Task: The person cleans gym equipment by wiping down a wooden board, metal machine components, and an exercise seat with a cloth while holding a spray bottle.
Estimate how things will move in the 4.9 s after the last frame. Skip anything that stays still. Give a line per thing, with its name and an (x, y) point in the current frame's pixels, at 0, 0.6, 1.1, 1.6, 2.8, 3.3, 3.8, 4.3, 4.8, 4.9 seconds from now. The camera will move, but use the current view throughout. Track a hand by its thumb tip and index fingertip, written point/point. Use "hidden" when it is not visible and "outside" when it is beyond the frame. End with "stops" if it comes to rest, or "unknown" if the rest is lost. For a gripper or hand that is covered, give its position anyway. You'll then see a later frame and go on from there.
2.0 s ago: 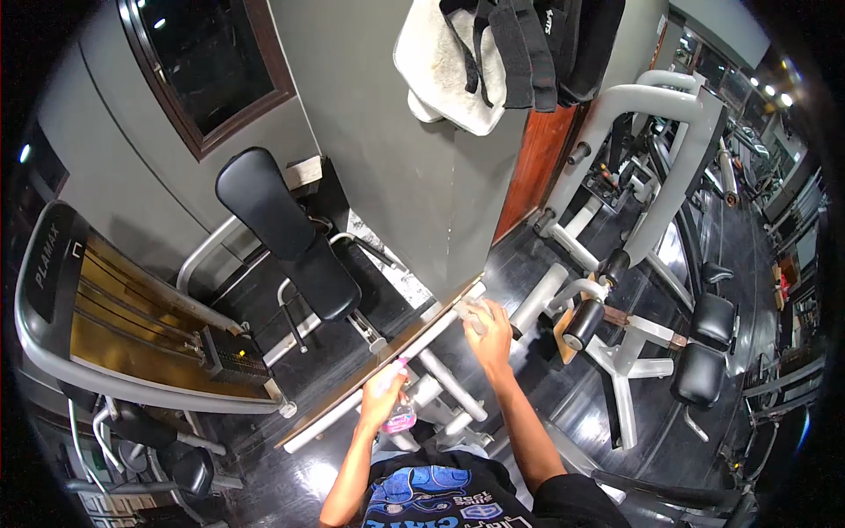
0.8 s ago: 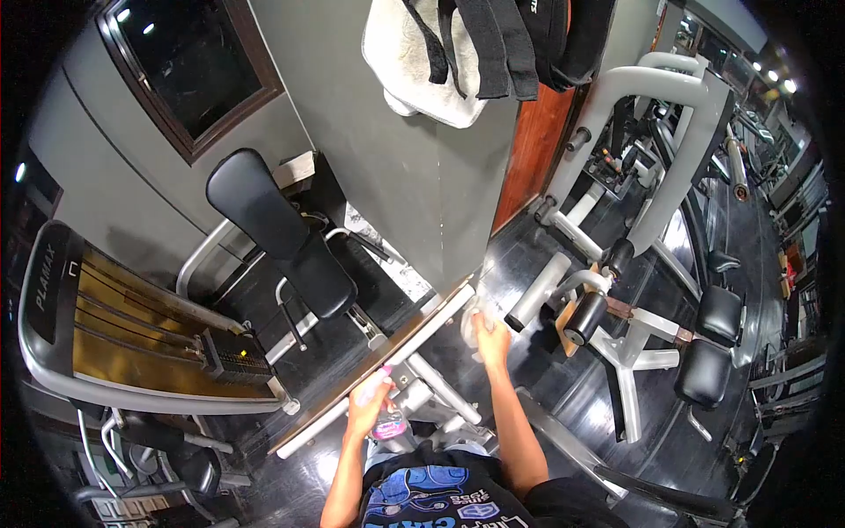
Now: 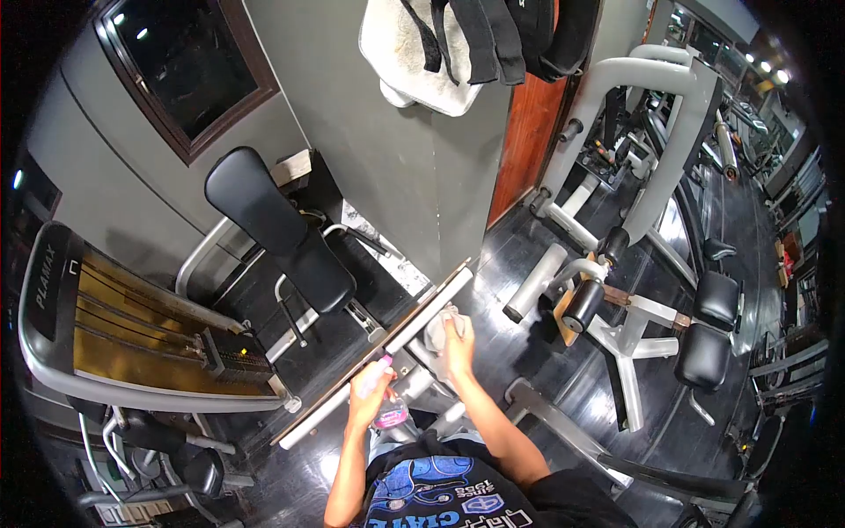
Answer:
pink spray bottle: (389, 401) (367, 416) (365, 419) (362, 422) (365, 425) (389, 417) (370, 415) (375, 414) stops
gray cleaning cloth: (441, 330) (425, 336) (411, 350) (393, 358) (440, 356) (454, 382) (420, 351) (429, 339) stops
left hand: (389, 370)/(392, 369) (368, 385)/(372, 387) (361, 389)/(367, 381) (357, 397)/(365, 395) (368, 395)/(372, 392) (402, 368)/(401, 378) (390, 381)/(395, 381) stops
right hand: (449, 317)/(447, 317) (430, 323)/(434, 322) (416, 336)/(419, 337) (384, 369)/(387, 356) (440, 356)/(450, 348) (454, 382)/(462, 373) (417, 352)/(424, 343) (421, 332)/(424, 325) stops

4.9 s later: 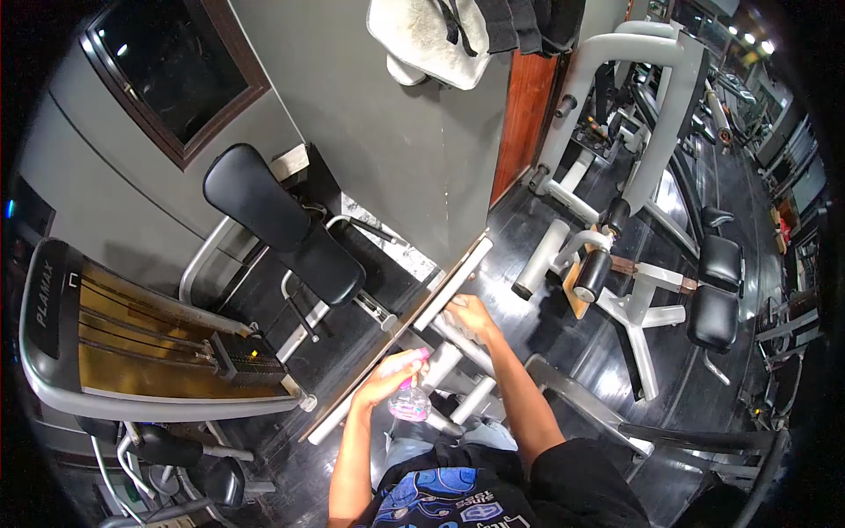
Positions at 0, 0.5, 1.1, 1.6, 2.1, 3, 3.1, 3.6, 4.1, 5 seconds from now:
pink spray bottle: (409, 392) (411, 391) (410, 392) (408, 393) (408, 396) (443, 390) (444, 390) (447, 389) (442, 393) (428, 412)
gray cleaning cloth: (456, 318) (461, 320) (440, 330) (441, 324) (485, 343) (479, 344) (494, 357) (501, 362) (511, 372) (476, 360)
right hand: (443, 304)/(448, 307) (454, 329)/(459, 323) (434, 331)/(442, 318) (434, 329)/(442, 314) (479, 350)/(487, 342) (472, 333)/(469, 333) (483, 352)/(486, 349) (499, 365)/(501, 361) (508, 371)/(509, 366) (476, 370)/(477, 358)

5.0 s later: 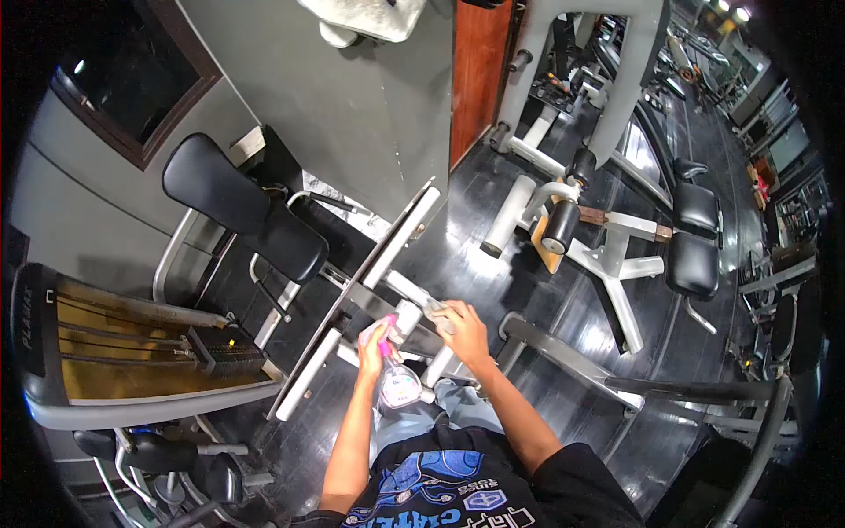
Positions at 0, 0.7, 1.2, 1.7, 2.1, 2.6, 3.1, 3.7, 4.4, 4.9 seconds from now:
pink spray bottle: (395, 376) (395, 387) (397, 385) (392, 388) (393, 388) (391, 390) (390, 388) (390, 388) (388, 385) (375, 398)
gray cleaning cloth: (438, 317) (459, 328) (454, 312) (468, 310) (445, 328) (485, 329) (480, 343) (487, 343) (445, 327) (402, 308)
left hand: (381, 322)/(393, 328) (391, 335)/(400, 336) (375, 337)/(392, 334) (376, 339)/(391, 339) (378, 340)/(393, 341) (385, 339)/(398, 334) (387, 337)/(398, 347) (386, 337)/(398, 342) (383, 331)/(390, 340) (363, 348)/(373, 360)
right hand: (440, 328)/(439, 315) (460, 338)/(456, 324) (443, 335)/(444, 334) (451, 335)/(435, 330) (447, 338)/(436, 332) (491, 336)/(492, 314) (494, 328)/(480, 331) (502, 325)/(484, 333) (452, 333)/(444, 309) (406, 319)/(406, 293)

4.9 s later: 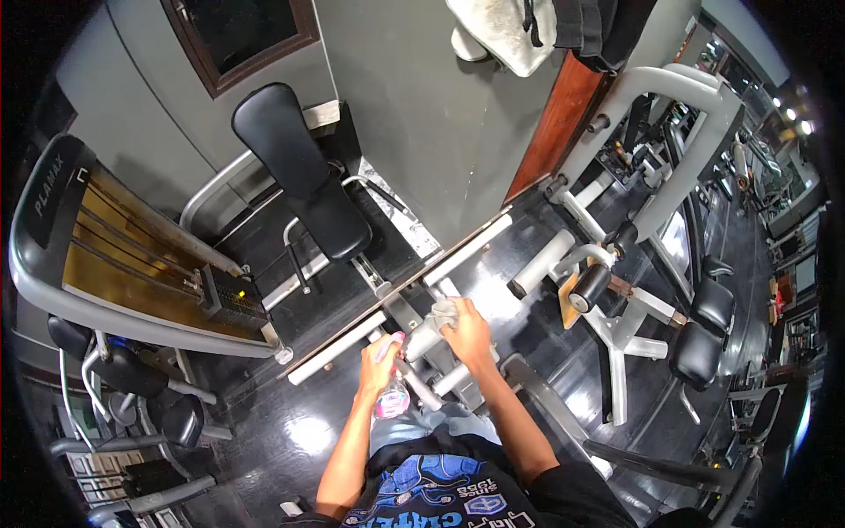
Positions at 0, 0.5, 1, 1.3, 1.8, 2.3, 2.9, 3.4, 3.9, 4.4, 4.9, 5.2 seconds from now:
pink spray bottle: (392, 389) (377, 394) (376, 400) (377, 394) (384, 390) (387, 387) (387, 387) (389, 392) (390, 387) stops
gray cleaning cloth: (444, 314) (423, 314) (398, 329) (426, 331) (437, 330) (444, 337) (446, 344) (473, 376) (458, 369) (442, 359) (442, 358) (450, 349)
left hand: (398, 339)/(402, 353) (377, 358)/(383, 357) (380, 370)/(381, 370) (377, 359)/(383, 359) (389, 354)/(394, 352) (393, 350)/(400, 351) (391, 349)/(397, 354) (419, 360)/(414, 364) (422, 355)/(416, 360) (417, 358)/(415, 363) stops
right hand: (444, 325)/(452, 302) (428, 325)/(431, 309) (400, 334)/(407, 324) (435, 334)/(435, 310) (456, 336)/(458, 317) (459, 342)/(465, 324) (445, 354)/(458, 341) (471, 378)/(479, 360) (456, 377)/(465, 360) (448, 342)/(449, 344) (449, 350)/(448, 351) (441, 351)/(451, 355)

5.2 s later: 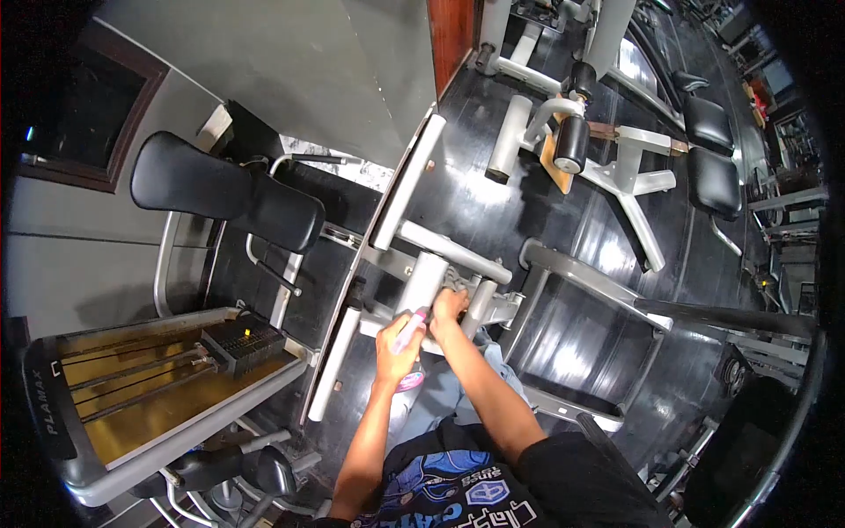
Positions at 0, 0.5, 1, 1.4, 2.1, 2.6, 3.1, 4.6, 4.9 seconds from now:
pink spray bottle: (411, 367) (412, 366) (422, 370) (439, 370) (427, 373) (431, 373) (430, 376) (415, 404) (385, 383)
gray cleaning cloth: (456, 284) (456, 326) (513, 344) (521, 341) (482, 304) (463, 332) (458, 339) (472, 339) (470, 356)
left hand: (423, 326)/(418, 334) (422, 325)/(420, 332) (444, 325)/(434, 335) (462, 321)/(453, 327) (445, 331)/(447, 329) (446, 331)/(446, 328) (443, 332)/(445, 333) (411, 364)/(415, 363) (384, 358)/(382, 362)
right hand: (446, 292)/(460, 289) (461, 316)/(458, 302) (520, 343)/(519, 314) (523, 328)/(525, 310) (483, 314)/(472, 299) (456, 331)/(453, 315) (449, 329)/(448, 310) (474, 352)/(479, 334) (482, 351)/(475, 335)

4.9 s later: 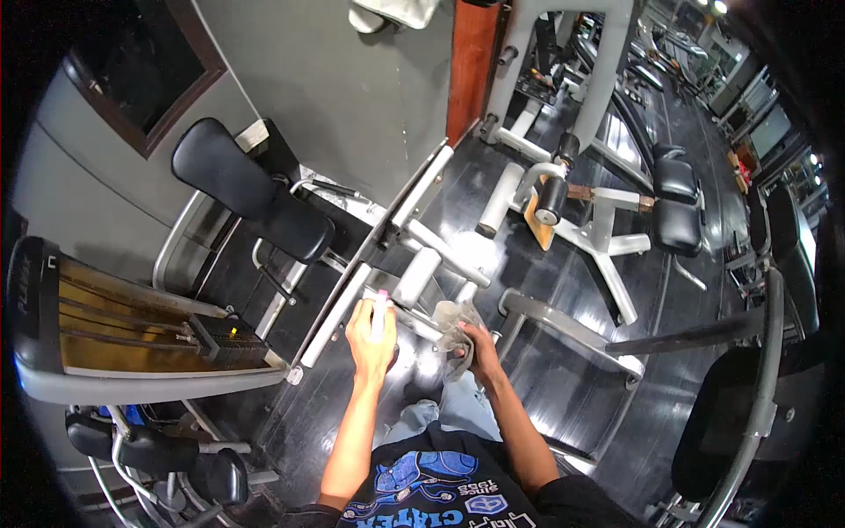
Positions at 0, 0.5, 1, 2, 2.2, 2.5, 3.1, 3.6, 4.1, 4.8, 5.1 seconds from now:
pink spray bottle: (380, 330) (367, 305) (350, 317) (347, 324) (348, 326) (349, 329) (359, 352) (319, 385) (311, 402) (304, 412) (308, 413)
gray cleaning cloth: (453, 331) (413, 275) (382, 272) (381, 280) (379, 272) (387, 269) (391, 283) (349, 303) (339, 324) (322, 339) (313, 356)
left hand: (385, 304)/(381, 312) (368, 276)/(363, 289) (341, 281)/(344, 290) (324, 295)/(332, 299) (323, 295)/(331, 298) (340, 292)/(343, 298) (351, 315)/(348, 330) (296, 346)/(300, 344) (293, 360)/(302, 346) (279, 361)/(292, 372) (285, 370)/(298, 369)
right hand: (463, 324)/(458, 316) (418, 275)/(413, 264) (380, 246)/(378, 243) (378, 254)/(373, 251) (380, 245)/(372, 245) (383, 269)/(375, 258) (392, 284)/(389, 267) (364, 312)/(349, 297) (337, 319)/(344, 308) (322, 342)/(328, 332) (322, 360)/(323, 348)

